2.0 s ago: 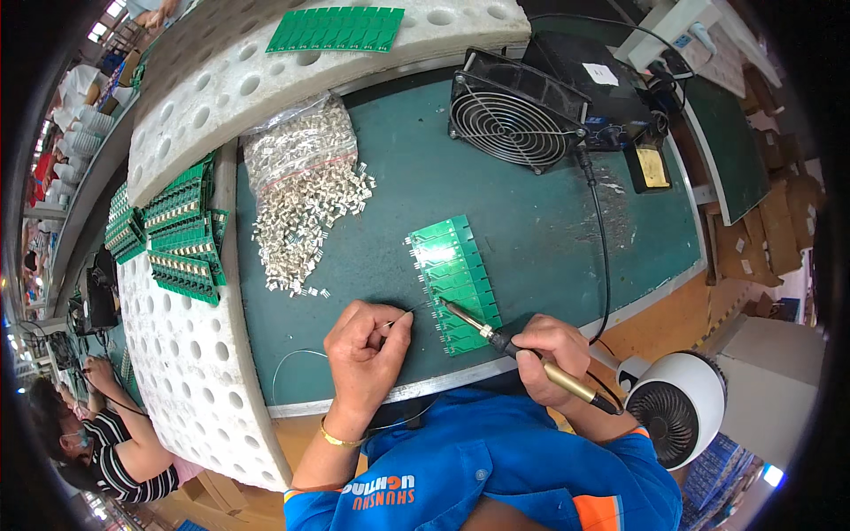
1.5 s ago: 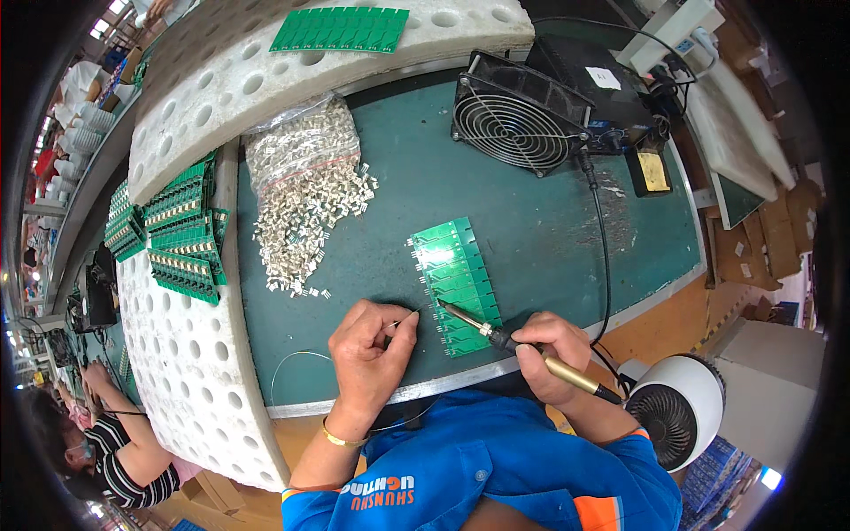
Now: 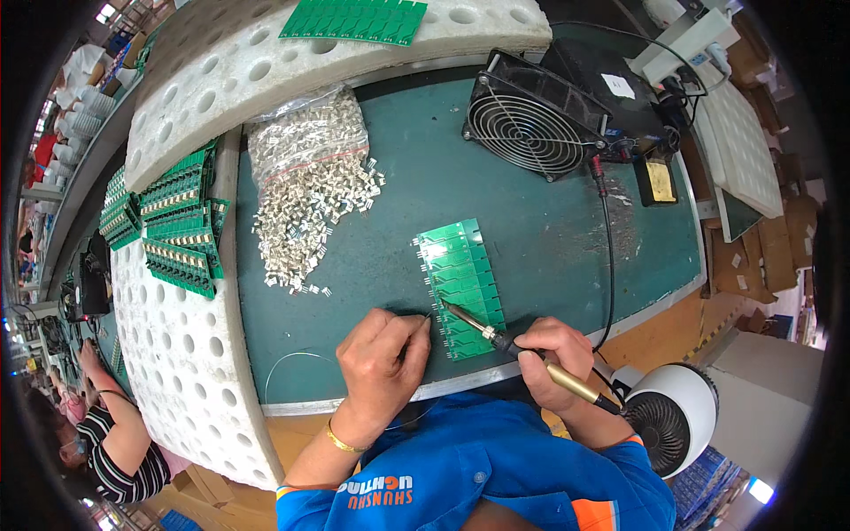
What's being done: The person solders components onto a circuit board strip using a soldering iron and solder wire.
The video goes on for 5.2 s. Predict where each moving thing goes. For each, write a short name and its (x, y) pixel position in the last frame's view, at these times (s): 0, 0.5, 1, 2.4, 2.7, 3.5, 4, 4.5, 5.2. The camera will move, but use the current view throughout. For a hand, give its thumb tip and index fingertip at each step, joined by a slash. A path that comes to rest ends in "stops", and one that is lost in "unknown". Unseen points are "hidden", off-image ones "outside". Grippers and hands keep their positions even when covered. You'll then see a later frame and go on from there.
soldering iron with gold handle: (534, 358) (532, 360) (517, 377) (518, 376) (518, 377) (514, 385) (516, 382) (524, 380) (530, 374)
right hand: (512, 354)/(523, 341) (510, 357)/(520, 343) (498, 377)/(506, 364) (495, 379)/(504, 363) (496, 380)/(504, 365) (487, 399)/(503, 373) (492, 396)/(507, 372) (505, 381)/(516, 368) (509, 370)/(518, 358)

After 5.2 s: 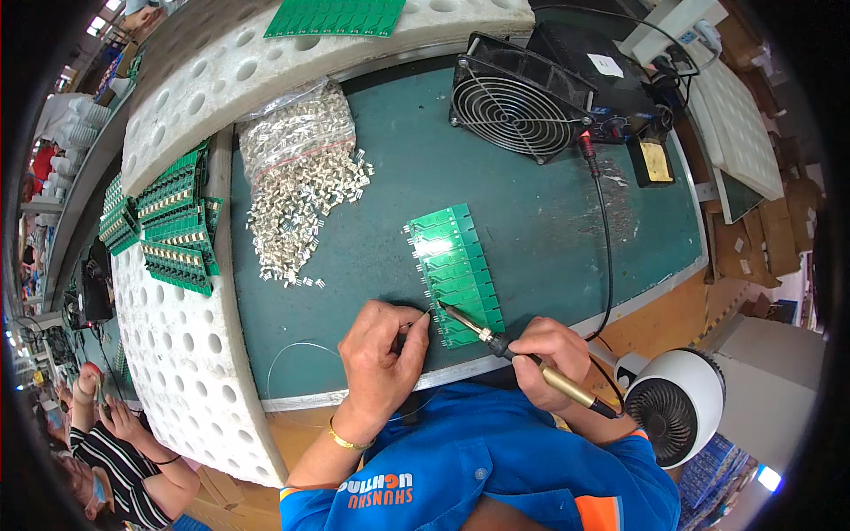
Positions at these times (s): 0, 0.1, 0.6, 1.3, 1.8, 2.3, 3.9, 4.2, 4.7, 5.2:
soldering iron with gold handle: (529, 361) (530, 360) (527, 361) (521, 371) (511, 382) (510, 384) (529, 378) stops
left hand: (421, 318)/(417, 321) (422, 318)/(418, 321) (424, 318)/(422, 319) (426, 323)/(426, 325) (427, 325)/(427, 326) (429, 324)/(427, 326) (423, 336)/(419, 336) (426, 333)/(422, 332) (428, 334)/(426, 331) (431, 333)/(430, 331)
right hand: (507, 357)/(515, 345) (509, 355)/(516, 342) (508, 355)/(515, 343) (502, 366)/(511, 357) (485, 391)/(503, 370) (485, 396)/(503, 372) (510, 375)/(520, 366) (508, 372)/(517, 363) (512, 366)/(521, 355) (511, 366)/(520, 356)

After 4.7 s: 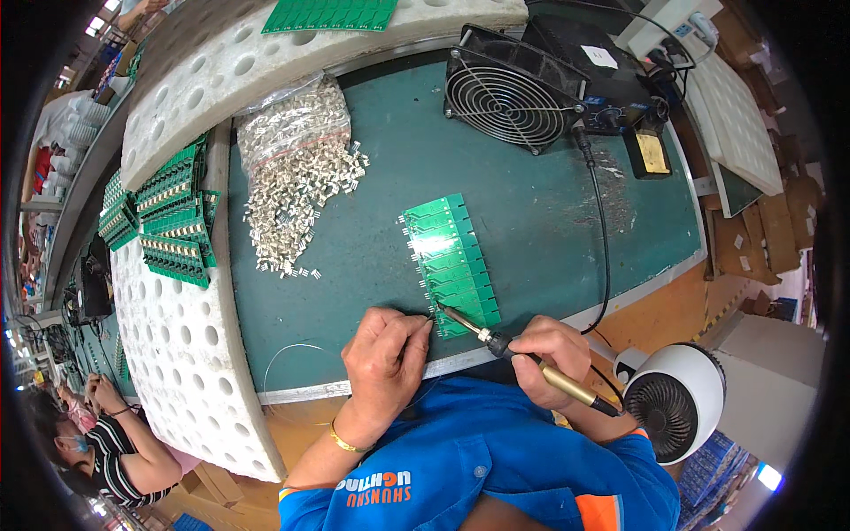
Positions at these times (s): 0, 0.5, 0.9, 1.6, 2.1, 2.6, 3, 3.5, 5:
soldering iron with gold handle: (529, 360) (528, 364) (525, 365) (518, 381) (516, 383) (510, 390) stops
thin silver solder wire: (305, 345) (306, 342) (306, 340) (307, 338) (306, 336) (308, 335) (308, 332) (308, 336) (303, 317)
right hand: (508, 357)/(517, 346) (508, 357)/(516, 347) (504, 360)/(514, 352) (492, 384)/(508, 366) (485, 399)/(504, 369) (479, 406)/(500, 373) (477, 408)/(499, 375) (487, 406)/(504, 375) (484, 408)/(502, 374)

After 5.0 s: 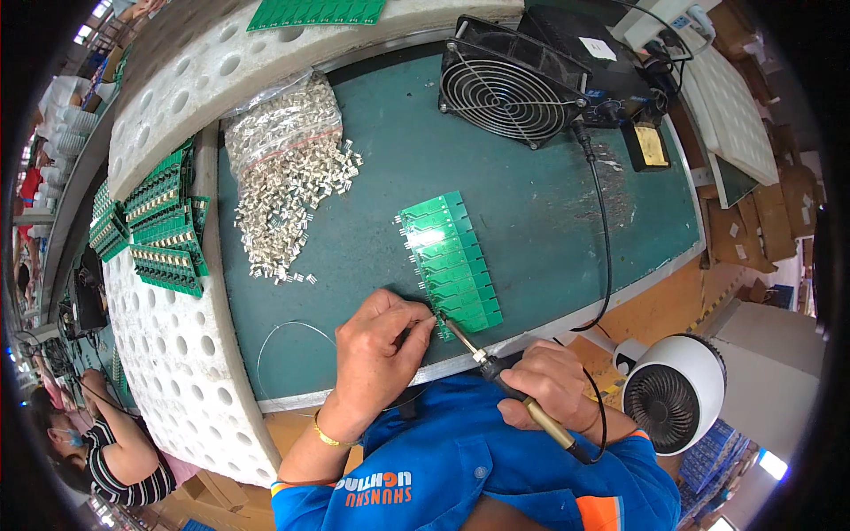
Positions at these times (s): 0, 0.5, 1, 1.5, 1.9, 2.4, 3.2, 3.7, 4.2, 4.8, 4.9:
soldering iron with gold handle: (514, 388) (525, 388) (535, 379) (540, 367) (540, 365) (536, 372) (538, 369) (526, 389) stops
thin silver solder wire: (300, 323) (296, 350) (308, 352) (307, 350) (306, 343) stops
left hand: (428, 320)/(427, 315) (399, 326)/(390, 331) (419, 338)/(411, 341) (423, 332)/(421, 333) (424, 332)/(422, 331) stops
right hand: (488, 409)/(505, 374) (498, 409)/(514, 374) (518, 383)/(529, 364) (520, 358)/(529, 349) (518, 358)/(527, 349) (515, 366)/(525, 358) (520, 359)/(529, 352) (500, 400)/(519, 374) (502, 390)/(518, 370) stops

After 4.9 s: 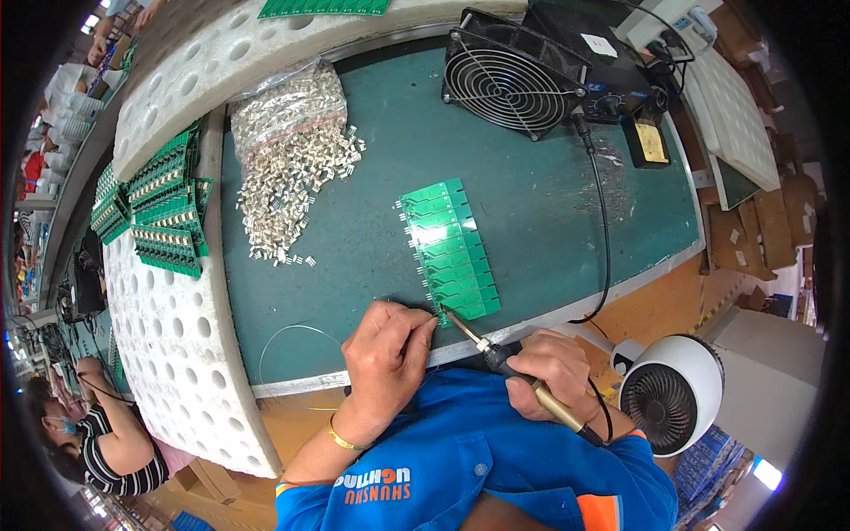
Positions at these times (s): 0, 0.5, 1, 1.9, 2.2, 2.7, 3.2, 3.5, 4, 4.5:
soldering iron with gold handle: (521, 376) (520, 377) (521, 380) (521, 383) (521, 382) (529, 382) (535, 380) stops
thin silver solder wire: (305, 325) (305, 326) (306, 325) (306, 321) (307, 321) (305, 339) (316, 341) (316, 338) (317, 335) (326, 345)
left hand: (428, 321)/(426, 319) (428, 323)/(428, 319) (429, 325)/(428, 320) (429, 324)/(429, 318) (429, 322)/(427, 319) (397, 330)/(393, 334) (420, 337)/(416, 333) (424, 337)/(421, 332) (426, 334)/(425, 329) (429, 332)/(428, 331)
right hand: (500, 377)/(514, 363) (494, 388)/(513, 364) (496, 394)/(514, 366) (493, 397)/(512, 368) (496, 399)/(513, 369) (510, 395)/(524, 369) (515, 385)/(527, 365) (514, 371)/(525, 362) stops

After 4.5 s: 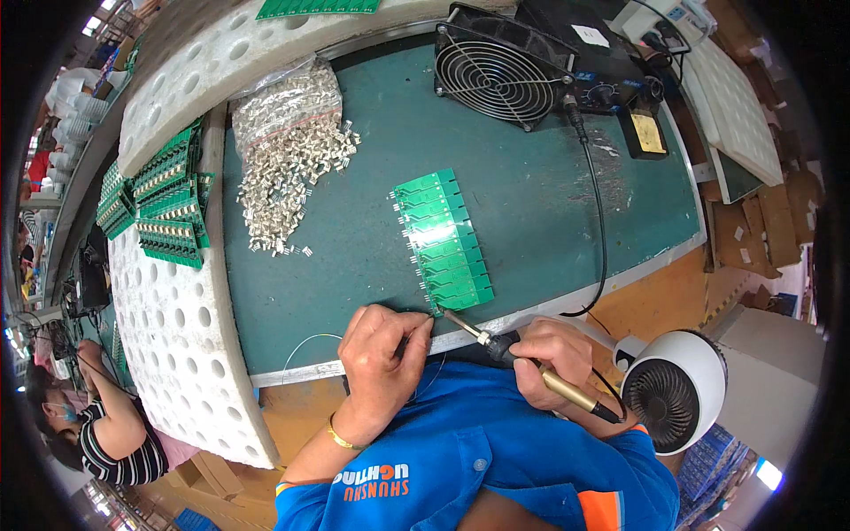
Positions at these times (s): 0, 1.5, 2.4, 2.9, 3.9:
soldering iron with gold handle: (529, 365) (516, 378) stops
right hand: (508, 358)/(518, 349) (493, 392)/(509, 366) (501, 381)/(513, 365) (502, 386)/(515, 368) (500, 378)/(512, 363)

